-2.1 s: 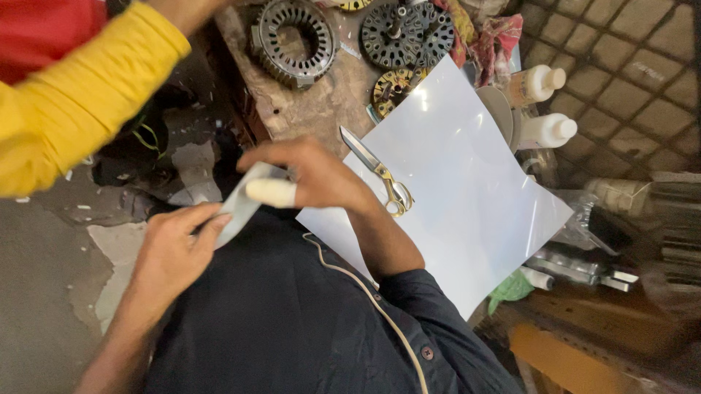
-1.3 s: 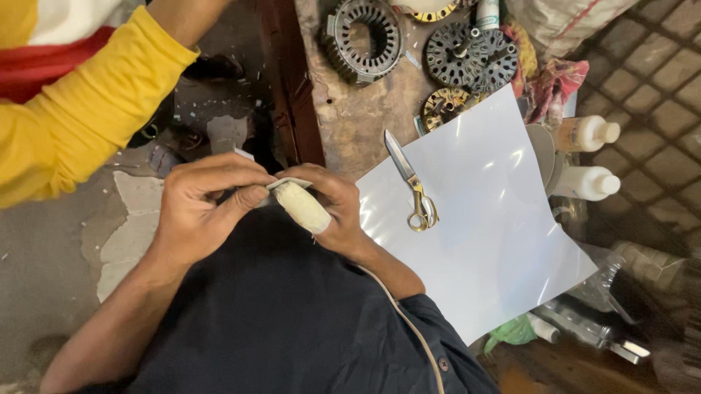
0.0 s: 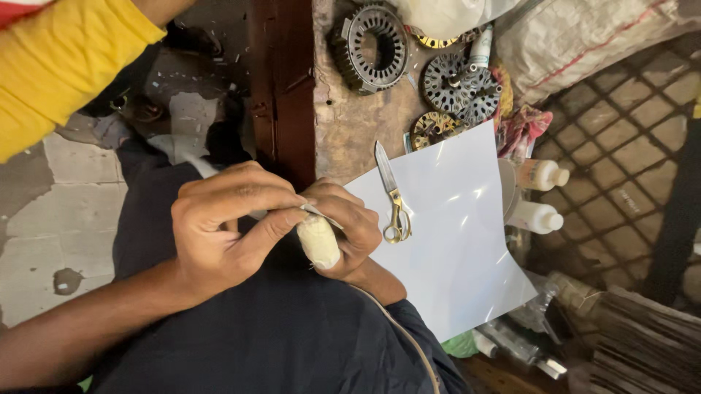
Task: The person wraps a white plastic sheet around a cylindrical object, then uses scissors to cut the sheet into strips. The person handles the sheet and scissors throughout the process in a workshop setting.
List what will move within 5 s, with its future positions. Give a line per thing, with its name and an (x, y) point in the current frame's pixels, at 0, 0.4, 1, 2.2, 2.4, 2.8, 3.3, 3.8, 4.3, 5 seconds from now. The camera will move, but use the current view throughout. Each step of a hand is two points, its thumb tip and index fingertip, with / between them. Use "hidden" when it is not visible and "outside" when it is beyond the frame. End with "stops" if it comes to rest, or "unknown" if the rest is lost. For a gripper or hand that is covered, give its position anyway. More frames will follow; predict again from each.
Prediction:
long white plastic strip: (257, 213) (216, 156) (198, 154) (241, 212) (241, 212) (237, 212) (149, 161) (158, 213) (252, 230) (272, 223)
left hand: (303, 212)/(298, 200) (302, 211)/(299, 201) (292, 211)/(294, 199) (290, 225)/(287, 210) (291, 225)/(288, 210) (288, 229)/(285, 217) (272, 210)/(266, 191) (259, 215)/(261, 192) (255, 211)/(269, 200) (272, 215)/(276, 201)
right hand: (297, 233)/(309, 200) (297, 236)/(310, 205) (305, 228)/(312, 195) (302, 236)/(309, 208) (301, 234)/(310, 209) (302, 234)/(311, 210) (284, 207)/(287, 180) (283, 197)/(281, 177) (292, 203)/(287, 183) (301, 195)/(301, 174)

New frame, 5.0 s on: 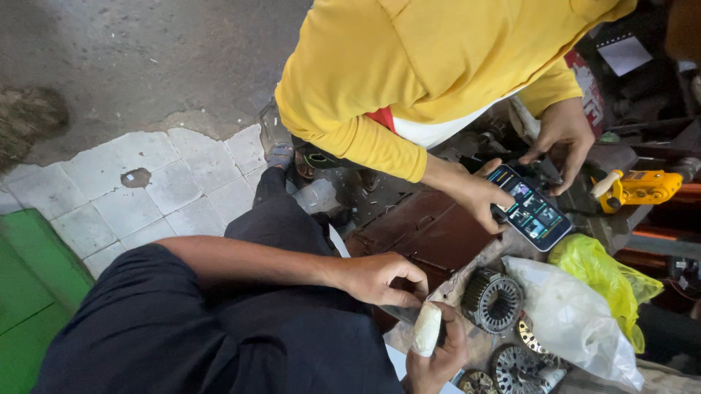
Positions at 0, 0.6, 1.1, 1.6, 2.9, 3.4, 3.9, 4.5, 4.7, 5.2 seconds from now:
long white plastic strip: (394, 311) (402, 287) (399, 296) (415, 294) (353, 248) (344, 245) (385, 314) (349, 251) (346, 251) (363, 306)
left hand: (416, 311)/(420, 305) (414, 292)/(418, 287) (417, 292)/(418, 297) (420, 293)/(421, 292) (415, 303)/(421, 303) (392, 302)/(392, 305) (391, 306)/(389, 306) (390, 310)/(397, 310) (389, 309)/(393, 311) (390, 313)/(386, 310)
right hand: (424, 315)/(433, 304) (426, 311)/(431, 296) (436, 306)/(435, 291) (435, 299)/(435, 287) (429, 328)/(427, 313) (412, 324)/(400, 312) (402, 324)/(400, 308) (403, 327)/(405, 312) (399, 328)/(403, 317) (397, 329)/(404, 320)

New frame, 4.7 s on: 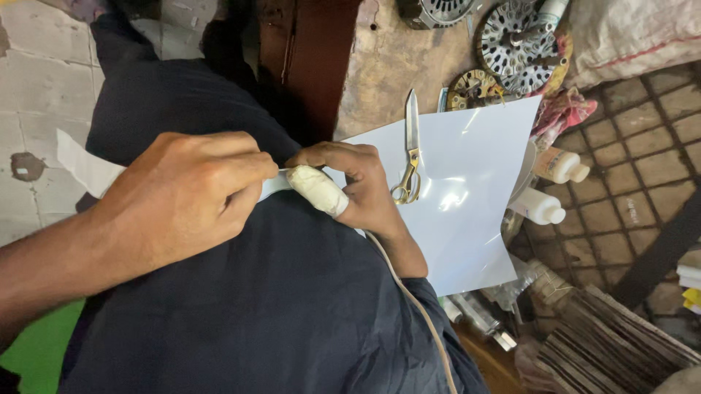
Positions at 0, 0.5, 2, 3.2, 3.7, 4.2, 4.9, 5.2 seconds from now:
long white plastic strip: (104, 177) (219, 208) (89, 150) (86, 152) (101, 159) (248, 212) (86, 161) (71, 170)
left hand: (257, 181)/(268, 175) (263, 184)/(266, 176) (262, 187)/(265, 181) (258, 197)/(259, 192) (257, 206)/(258, 199) (251, 205)/(250, 198) (245, 207)/(250, 198) (256, 206)/(254, 198)
right hand: (295, 184)/(294, 165) (284, 195)/(287, 175) (284, 206)/(286, 185) (288, 210)/(286, 185) (287, 204)/(282, 182) (283, 218)/(281, 191) (283, 212)/(278, 184) (275, 220)/(270, 192)

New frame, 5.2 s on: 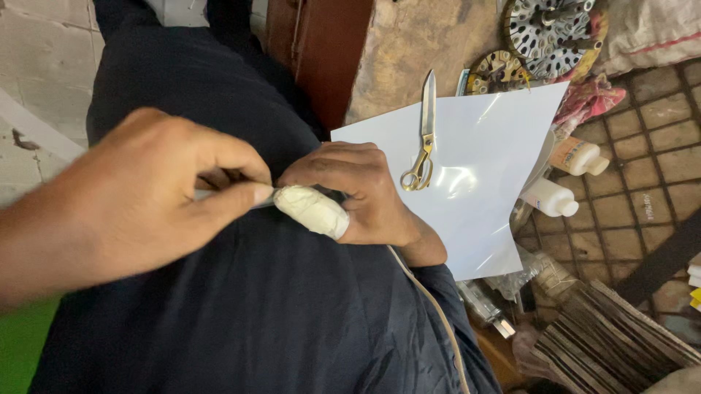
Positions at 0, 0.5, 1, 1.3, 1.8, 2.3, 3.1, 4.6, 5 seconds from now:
long white plastic strip: (68, 149) (62, 143) (75, 149) (22, 167) (36, 161) (0, 187) outside outside (23, 252)
left hand: (269, 194)/(266, 185) (256, 192)/(256, 184) (259, 186)/(256, 183) (259, 192)/(262, 186) (257, 194)/(259, 188) (259, 198)/(259, 189) (260, 199)/(260, 194) (204, 211)/(215, 200) (206, 205)/(219, 197)
right hand: (289, 210)/(283, 180) (286, 205)/(283, 179) (281, 204)/(281, 178) (286, 207)/(285, 179) (289, 209)/(288, 179) (289, 214)/(284, 185) (288, 214)/(285, 187) (254, 203)/(240, 180) (255, 198)/(242, 177)

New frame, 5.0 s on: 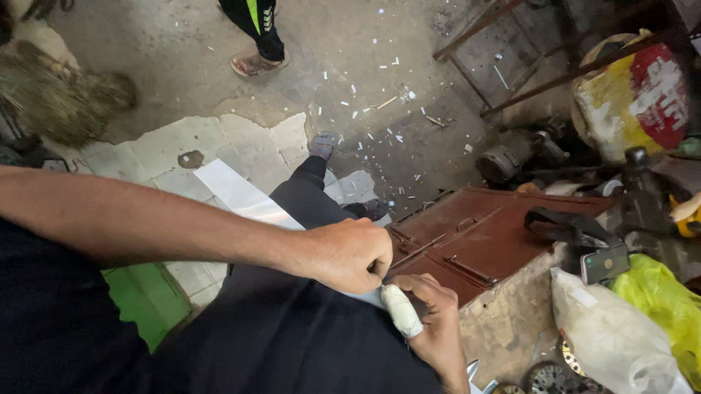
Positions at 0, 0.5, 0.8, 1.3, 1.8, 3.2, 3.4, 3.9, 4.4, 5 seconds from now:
long white plastic strip: (274, 217) (272, 221) (274, 215) (292, 195) (290, 199) (298, 204) (286, 196) (269, 193) (282, 195) (275, 196)
left hand: (369, 278)/(372, 280) (365, 283)/(366, 282) (365, 283)/(368, 283) (390, 296)/(394, 301) (381, 278)/(382, 282) (379, 271)/(378, 274) (379, 274)/(379, 275) (373, 268)/(377, 271) stops
right hand: (386, 298)/(390, 283) (385, 299)/(386, 279) (385, 302)/(387, 279) (398, 317)/(407, 303) (395, 298)/(400, 288) (389, 294)/(395, 276) stops

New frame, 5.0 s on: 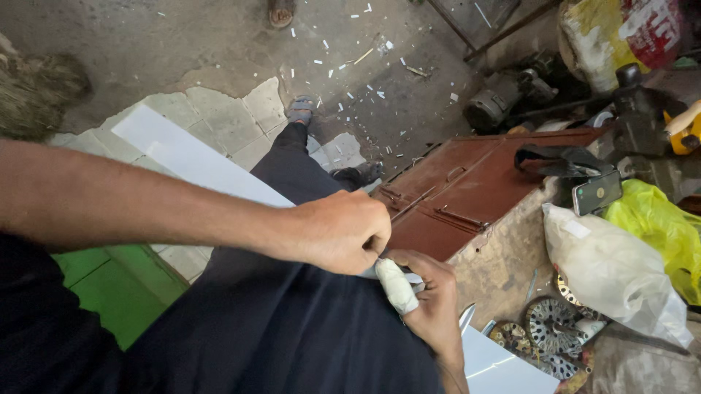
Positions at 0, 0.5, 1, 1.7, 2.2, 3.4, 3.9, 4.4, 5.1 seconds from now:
long white plastic strip: (250, 189) (233, 186) (277, 186) (375, 265) (355, 260) (349, 260) (358, 262) stops
left hand: (365, 251)/(367, 255) (365, 253)/(365, 250) (373, 256)/(369, 255) (383, 260)/(376, 252) (353, 250)/(347, 248) (342, 247)/(336, 246) (345, 252)/(345, 244) (343, 252)/(337, 246) (337, 252)/(335, 248)
right hand: (380, 272)/(386, 257) (377, 271)/(382, 256) (382, 273)/(386, 253) (395, 276)/(400, 257) (381, 276)/(387, 254) (377, 282)/(384, 258) (383, 285)/(390, 260) stops

